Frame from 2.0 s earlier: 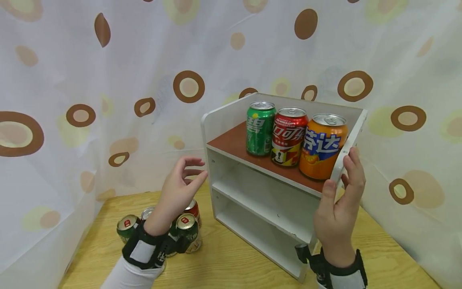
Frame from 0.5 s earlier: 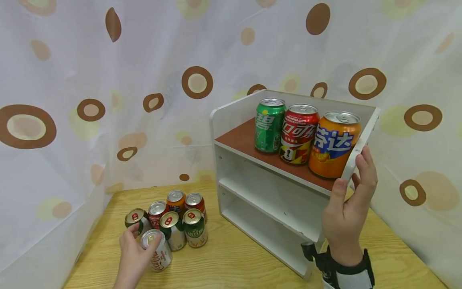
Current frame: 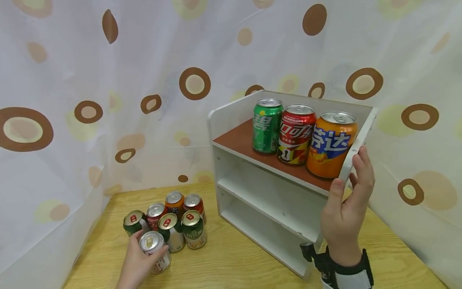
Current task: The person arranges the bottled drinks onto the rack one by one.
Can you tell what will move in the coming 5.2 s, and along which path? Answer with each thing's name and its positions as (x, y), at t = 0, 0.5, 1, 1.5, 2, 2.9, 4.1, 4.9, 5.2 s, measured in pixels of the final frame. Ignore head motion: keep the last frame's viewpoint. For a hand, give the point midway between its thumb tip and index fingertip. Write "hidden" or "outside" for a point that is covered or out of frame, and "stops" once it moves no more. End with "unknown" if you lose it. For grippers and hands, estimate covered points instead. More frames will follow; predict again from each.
white Coca-Cola can: (156, 251) (155, 251) (155, 251) (155, 251) (147, 244) (151, 199) (195, 133) (215, 125) (222, 126)
left hand: (164, 233) (166, 240) (170, 244) (169, 244) (162, 238) (166, 194) (209, 134) (227, 126) (233, 127)

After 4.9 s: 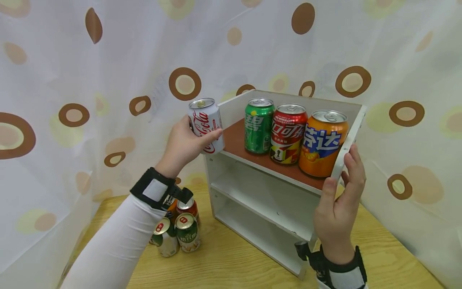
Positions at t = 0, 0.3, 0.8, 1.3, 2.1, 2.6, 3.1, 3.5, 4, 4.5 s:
white Coca-Cola can: (206, 126) (213, 128) (220, 128) (224, 126) (228, 124) stops
left hand: (219, 127) (225, 127) (231, 127) stops

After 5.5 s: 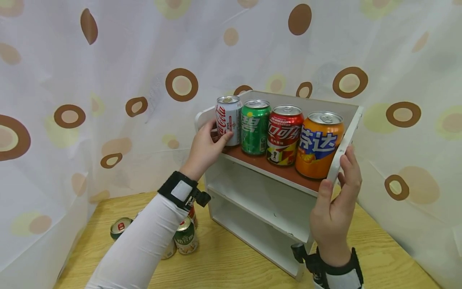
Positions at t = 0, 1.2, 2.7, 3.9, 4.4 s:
green and cream can with gold lid: (169, 250) (169, 250) (169, 250) (158, 238) (158, 238)
left hand: (233, 127) (235, 127) (166, 208) (168, 232) (169, 230)

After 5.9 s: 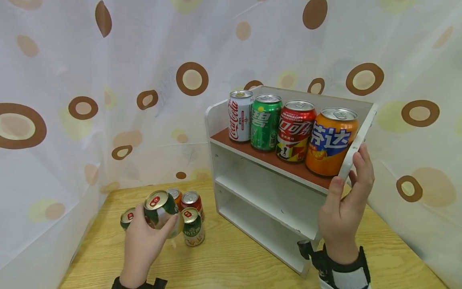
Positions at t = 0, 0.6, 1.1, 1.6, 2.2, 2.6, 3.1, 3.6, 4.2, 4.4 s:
green and cream can with gold lid: (163, 213) (192, 196) (213, 191) (232, 187) (248, 185) (251, 183) (253, 181) (256, 180) stops
left hand: (173, 206) (202, 190) (223, 186) (241, 184) (256, 183) (259, 180) (259, 179) (263, 177) (266, 174) (265, 174)

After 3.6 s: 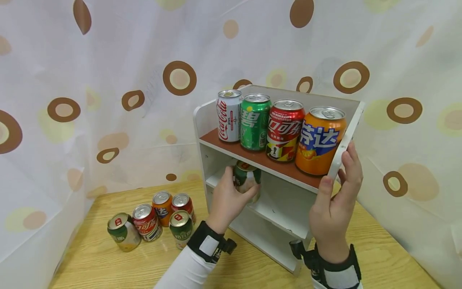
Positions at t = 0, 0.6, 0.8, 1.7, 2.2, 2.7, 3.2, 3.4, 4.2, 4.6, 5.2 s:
green and cream can with gold lid: (247, 181) (250, 179) (250, 179) (251, 180) (253, 181) (254, 183) (254, 183) (254, 183) (276, 192) (288, 197) (300, 203)
left hand: (254, 178) (257, 174) (256, 174) (253, 179) (258, 181) (256, 182) (256, 183) (257, 183) (275, 192) (286, 197) (298, 202)

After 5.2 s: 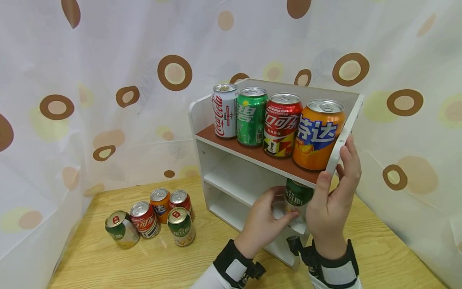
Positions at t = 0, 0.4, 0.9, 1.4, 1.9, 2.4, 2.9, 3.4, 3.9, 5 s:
green and cream can with gold lid: (182, 227) (182, 227) (182, 227) (182, 227) (182, 227) (181, 226) (182, 225) (182, 225) (182, 225) (200, 191)
left hand: (296, 198) (296, 198) (289, 196) (233, 192) (191, 202) (185, 210) (189, 215) (190, 215) (190, 214) (209, 181)

